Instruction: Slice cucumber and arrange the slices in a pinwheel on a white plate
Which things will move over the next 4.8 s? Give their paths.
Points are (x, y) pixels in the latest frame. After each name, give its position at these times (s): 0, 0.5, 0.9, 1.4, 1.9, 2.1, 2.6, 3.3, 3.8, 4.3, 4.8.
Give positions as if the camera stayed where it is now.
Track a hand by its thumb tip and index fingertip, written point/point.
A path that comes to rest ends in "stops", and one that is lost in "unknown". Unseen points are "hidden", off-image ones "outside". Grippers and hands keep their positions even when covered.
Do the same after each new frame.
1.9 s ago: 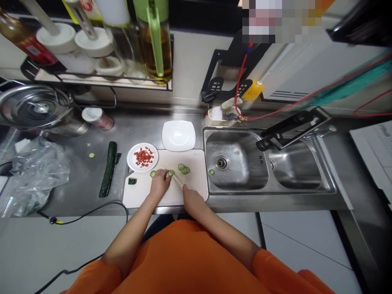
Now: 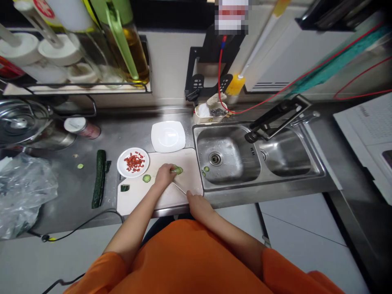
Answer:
kitchen knife with black handle: (181, 189) (182, 190) (181, 188) (173, 183) (171, 184) (171, 184) (178, 189) stops
cucumber slice: (175, 169) (169, 171) (163, 173) (163, 174) (163, 173) (163, 173) (164, 173) (147, 178) stops
left hand: (175, 172)/(175, 170) (165, 173)/(166, 172) (160, 176)/(161, 173) (160, 176)/(161, 173) (161, 176)/(162, 172) (161, 176)/(161, 172) (160, 174)/(162, 174) (143, 179)/(143, 179) (164, 171)/(165, 165) (171, 169)/(174, 167) (164, 172)/(165, 172)
right hand: (195, 202)/(189, 197) (196, 202)/(189, 196) (196, 201)/(188, 195) (184, 194)/(179, 189) (183, 194)/(177, 190) (182, 195)/(177, 189) (191, 203)/(185, 196) (194, 202)/(187, 197) stops

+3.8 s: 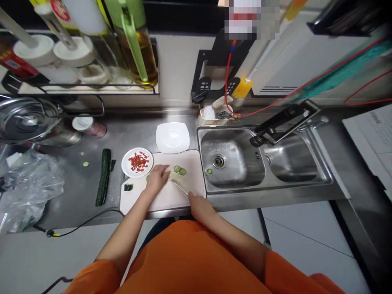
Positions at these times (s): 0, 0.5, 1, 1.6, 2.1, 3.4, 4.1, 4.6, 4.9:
cucumber slice: (177, 169) (177, 169) (171, 173) (166, 174) (167, 175) (168, 175) (151, 178) stops
left hand: (167, 172)/(169, 166) (175, 170)/(177, 168) (167, 173)/(169, 173) (164, 178)/(165, 174) (165, 177)/(166, 173) (165, 174)/(166, 176) (146, 179)/(147, 178) (180, 172)/(180, 169) (182, 172)/(182, 171)
right hand: (197, 204)/(190, 198) (197, 204)/(191, 199) (198, 203)/(191, 198) (190, 200)/(184, 193) (187, 197)/(182, 193) (195, 205)/(189, 200) stops

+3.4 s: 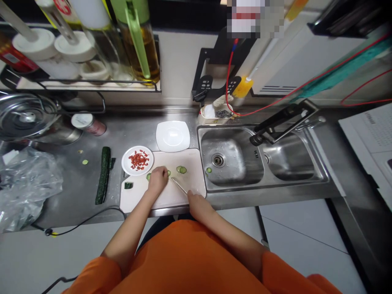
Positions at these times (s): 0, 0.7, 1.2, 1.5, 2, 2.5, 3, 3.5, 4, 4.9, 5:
kitchen knife with black handle: (183, 189) (183, 188) (183, 189) (184, 190) (184, 187) (182, 185) (179, 181) (178, 181) (181, 186) stops
cucumber slice: (168, 173) (151, 177) (149, 177) (149, 177) (149, 177) (149, 177) (149, 177) (149, 177) (149, 177) hidden hidden
cucumber slice: (179, 169) (179, 169) (179, 169) (181, 170) (170, 171) (169, 172) (169, 172) (169, 172) (169, 172) (150, 177) (150, 177)
left hand: (165, 172)/(167, 174) (147, 178)/(148, 176) (181, 170)/(181, 168) (183, 170)/(182, 170) (166, 172)/(168, 169) (167, 176)/(168, 172) (167, 175)/(168, 171) (167, 175)/(168, 172) (167, 175)/(167, 172) (146, 179)/(146, 179) (146, 179)/(146, 179)
right hand: (196, 203)/(189, 198) (197, 203)/(191, 197) (196, 202)/(190, 198) (196, 201)/(191, 197) (198, 203)/(192, 196) (195, 200)/(188, 191) (189, 194)/(184, 186) (188, 194)/(183, 187) (193, 202)/(187, 194) (196, 202)/(189, 192) (197, 202)/(189, 193)

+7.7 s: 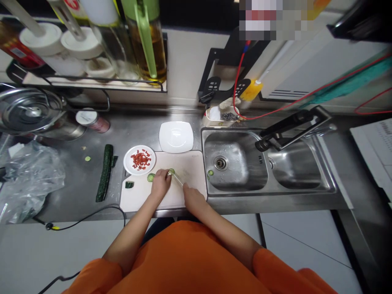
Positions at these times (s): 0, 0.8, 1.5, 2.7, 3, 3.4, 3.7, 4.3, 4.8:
kitchen knife with black handle: (180, 182) (189, 189) (189, 189) (200, 173) (199, 173) (201, 170) stops
square white plate: (176, 137) (176, 137) (176, 137) (176, 137) (176, 137) (176, 137) (177, 137) (178, 142) (178, 169)
cucumber slice: (171, 171) (174, 173) (161, 174) (152, 177) stops
left hand: (169, 174)/(170, 170) (169, 170)/(171, 171) (158, 173)/(158, 172) (147, 177)/(148, 175) (148, 176)/(149, 175) (155, 158)/(155, 156) (163, 141)/(162, 140) (159, 146)/(160, 146) (158, 176)/(161, 172)
right hand: (191, 195)/(185, 188) (199, 204)/(192, 194) (200, 203)/(192, 195) (201, 189)/(200, 176) (200, 187)/(198, 176) (199, 175)/(198, 174) (197, 142)/(196, 141) (197, 147)/(195, 145) (197, 173)/(196, 170)

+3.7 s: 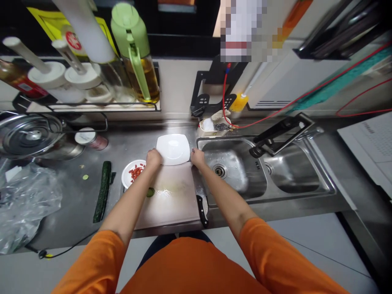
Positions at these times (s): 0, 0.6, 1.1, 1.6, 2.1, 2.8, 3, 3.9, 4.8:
square white plate: (173, 149) (174, 154) (176, 181) stops
cucumber slice: (150, 192) (150, 192) (150, 192) (150, 192) (150, 192) (150, 192) (149, 192) (170, 185) (175, 170)
left hand: (159, 154)/(158, 153) (155, 160)/(157, 159) (156, 190)/(159, 185) (156, 191)/(159, 185) (144, 196)/(144, 193) (146, 195)/(146, 191) (145, 194)/(145, 190) (169, 185)/(168, 185) (172, 168)/(173, 166)
right hand: (193, 152)/(192, 151) (193, 157)/(191, 155) (195, 184)/(194, 181) (194, 186)/(192, 181) (191, 191)/(190, 185) (189, 193)/(187, 191) (189, 192)/(187, 191) (173, 185)/(172, 186) (179, 172)/(179, 171)

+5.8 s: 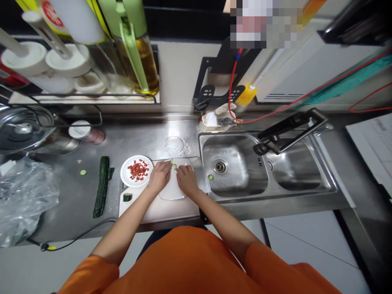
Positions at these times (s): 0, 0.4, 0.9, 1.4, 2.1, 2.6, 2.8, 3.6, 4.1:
cucumber slice: hidden (148, 187) (148, 187) (149, 187) (150, 187) (150, 189) (159, 188) (174, 184) (175, 169)
left hand: (169, 170)/(173, 164) (169, 174)/(174, 164) (170, 173)/(175, 164) (166, 171)/(171, 162) (149, 190)/(146, 189) (152, 189)/(148, 192) (160, 188)/(156, 189) (174, 182)/(177, 183) (173, 170)/(171, 168)
right hand: (178, 174)/(176, 170) (177, 178)/(173, 170) (177, 178)/(174, 169) (177, 178)/(175, 170) (182, 187)/(180, 182) (181, 187)/(178, 184) (175, 185)/(173, 182) (176, 183)/(175, 183) (178, 166)/(177, 168)

